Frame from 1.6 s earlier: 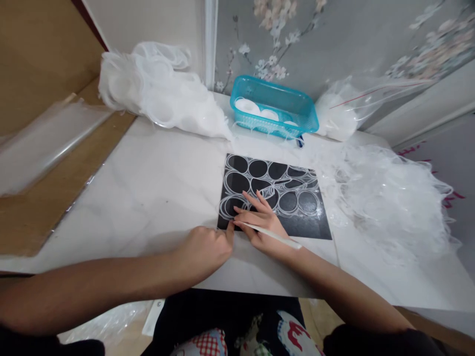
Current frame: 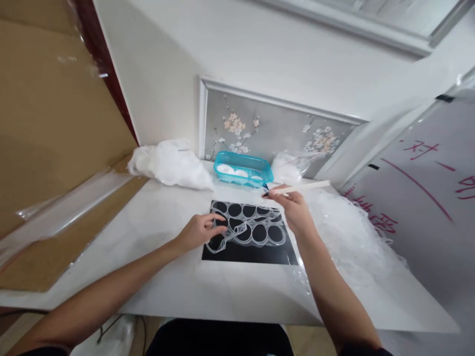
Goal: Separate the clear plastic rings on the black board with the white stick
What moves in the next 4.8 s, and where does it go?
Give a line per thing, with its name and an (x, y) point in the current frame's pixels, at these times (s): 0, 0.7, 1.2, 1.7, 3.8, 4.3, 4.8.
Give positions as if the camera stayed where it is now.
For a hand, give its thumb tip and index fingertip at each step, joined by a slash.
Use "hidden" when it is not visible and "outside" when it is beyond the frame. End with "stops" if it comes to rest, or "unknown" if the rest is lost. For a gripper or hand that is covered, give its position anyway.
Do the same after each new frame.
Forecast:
white stick tool: (298, 188) (319, 193) (270, 182) (268, 186) hidden (274, 241) (274, 241)
cut plastic ring sheet webbing: (246, 225) (277, 245) (249, 227) (248, 232) hidden hidden hidden
bunch of clear plastic rings: hidden (254, 201) (237, 185) (216, 181) (244, 207) (261, 213) (263, 212)
left hand: (226, 227)/(224, 222) (276, 199)/(258, 164) (259, 185)/(247, 161) (232, 171)/(229, 154) unknown
right hand: (272, 189)/(273, 193) (311, 212)/(296, 213) (250, 198)/(251, 198) (253, 211)/(253, 209) (250, 209)/(228, 208) (270, 205)/(259, 220) (280, 200)/(259, 229)

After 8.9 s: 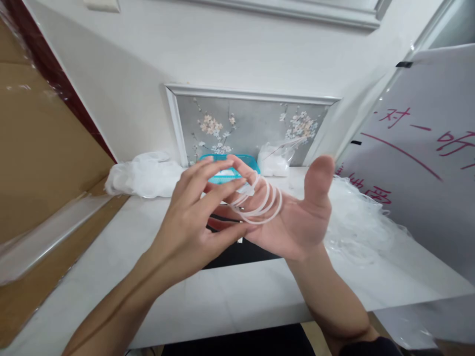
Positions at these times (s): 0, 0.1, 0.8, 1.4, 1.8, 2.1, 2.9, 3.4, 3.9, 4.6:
bunch of clear plastic rings: (258, 200) (259, 198) (228, 174) (225, 172) (225, 173) (227, 178) (228, 183) (228, 184) (227, 185) (241, 159)
left hand: (248, 218)/(251, 188) (246, 211)/(255, 199) (197, 158)/(223, 158) (193, 158)/(220, 156) (197, 159)/(219, 158) (206, 162)/(223, 163) (214, 170)/(223, 167) (213, 168)/(223, 167) (212, 167)/(224, 167) (234, 223)/(236, 200)
right hand: (305, 162)/(223, 158) (299, 174)/(225, 157) (234, 188)/(216, 181) (243, 165)/(216, 179) (233, 175)/(219, 184) (233, 184)/(219, 187) (232, 176)/(237, 183) (234, 172)/(238, 181) (233, 176)/(231, 184) (236, 155)/(234, 154)

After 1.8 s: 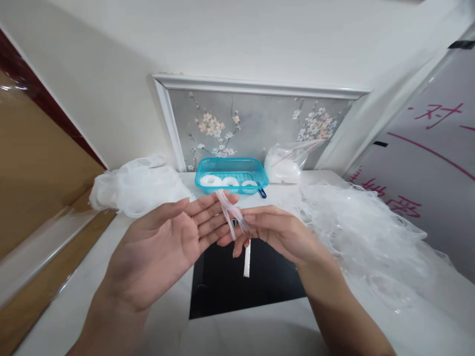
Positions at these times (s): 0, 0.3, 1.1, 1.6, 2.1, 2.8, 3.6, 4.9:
bunch of clear plastic rings: (232, 214) (234, 210) (234, 209) (235, 212) (233, 214) (248, 172) hidden (228, 184)
left hand: (191, 198)/(224, 190) (205, 193)/(229, 190) (216, 195)/(228, 190) (216, 195)/(228, 190) (214, 194)/(230, 192) (242, 265)/(243, 228) (210, 263)/(213, 220) (12, 11)/outside
right hand: (244, 215)/(224, 227) (242, 219)/(224, 223) (241, 205)/(246, 214) (244, 202)/(248, 212) (242, 206)/(240, 216) (242, 166)/(239, 162) (223, 191)/(225, 187) (245, 248)/(246, 251)

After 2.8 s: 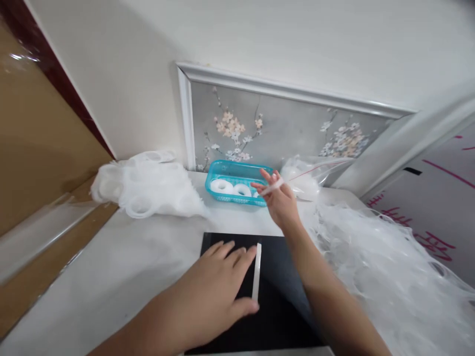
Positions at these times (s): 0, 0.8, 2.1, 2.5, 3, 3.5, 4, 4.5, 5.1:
white stick tool: (257, 272) (257, 272) (255, 284) (276, 269) (287, 332) (310, 307) (322, 323) (274, 263) outside
bunch of clear plastic rings: (272, 186) hidden (248, 195) stops
clear plastic ring sheet with film: hidden hidden (57, 57) (83, 74) (224, 331) (232, 319) (240, 310) (230, 302) (227, 312)
translucent plastic ring sheet: hidden hidden hidden hidden hidden hidden (182, 256) (183, 253) (193, 252)
left hand: (260, 303)/(261, 251) (223, 297)/(227, 238) outside outside unknown
right hand: (265, 176)/(259, 171) (233, 197)/(235, 193) (254, 269)/(255, 273) (244, 246)/(255, 250) (220, 271)/(222, 259) (266, 245)/(270, 238) (261, 256)/(255, 258) (256, 239)/(257, 231) (235, 304)/(234, 308)

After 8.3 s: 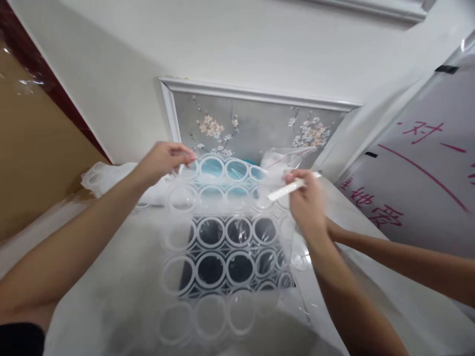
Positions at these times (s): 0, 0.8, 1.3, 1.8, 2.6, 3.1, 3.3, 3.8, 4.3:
white stick tool: (291, 187) (278, 237) (295, 266) (267, 204) (216, 235) (211, 235) (211, 246) (248, 186) (223, 235)
clear plastic ring sheet with film: (226, 242) (234, 247) (235, 244) (236, 243) (232, 233) (232, 232) (232, 234) (227, 235) (228, 231)
left hand: (197, 159)/(196, 161) (210, 250)/(212, 239) (187, 273)/(180, 279) (199, 200)/(201, 200) (197, 289)/(199, 277) stops
right hand: (279, 183)/(278, 182) (274, 231)/(279, 231) (286, 258)/(296, 263) (264, 202)/(265, 202) (189, 248)/(194, 253) (192, 255)/(198, 262) (195, 259)/(196, 263) (217, 204)/(218, 209) (199, 244)/(198, 248)

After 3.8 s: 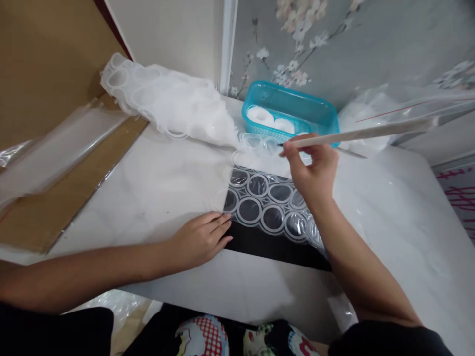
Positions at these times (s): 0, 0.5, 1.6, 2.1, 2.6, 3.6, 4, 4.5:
white stick tool: (356, 133) (273, 193) (355, 170) (290, 218) (419, 198) (318, 234) (353, 236) (315, 268)
clear plastic ring sheet with film: (273, 194) (278, 190) (272, 194) (279, 194) (280, 193) (283, 187) stops
left hand: (232, 236)/(233, 224) (234, 237)/(233, 225) (235, 237)/(233, 229) (244, 253)/(248, 236) (241, 257)/(250, 238) (270, 265)/(272, 243) (288, 272)/(293, 252) (292, 261)/(289, 251)
right hand: (279, 152)/(274, 159) (240, 195)/(236, 198) (283, 169)/(274, 170) (259, 221)/(252, 221) (332, 184)/(318, 181) (317, 207)/(306, 204) (311, 234)/(303, 231) (314, 228)/(303, 227)

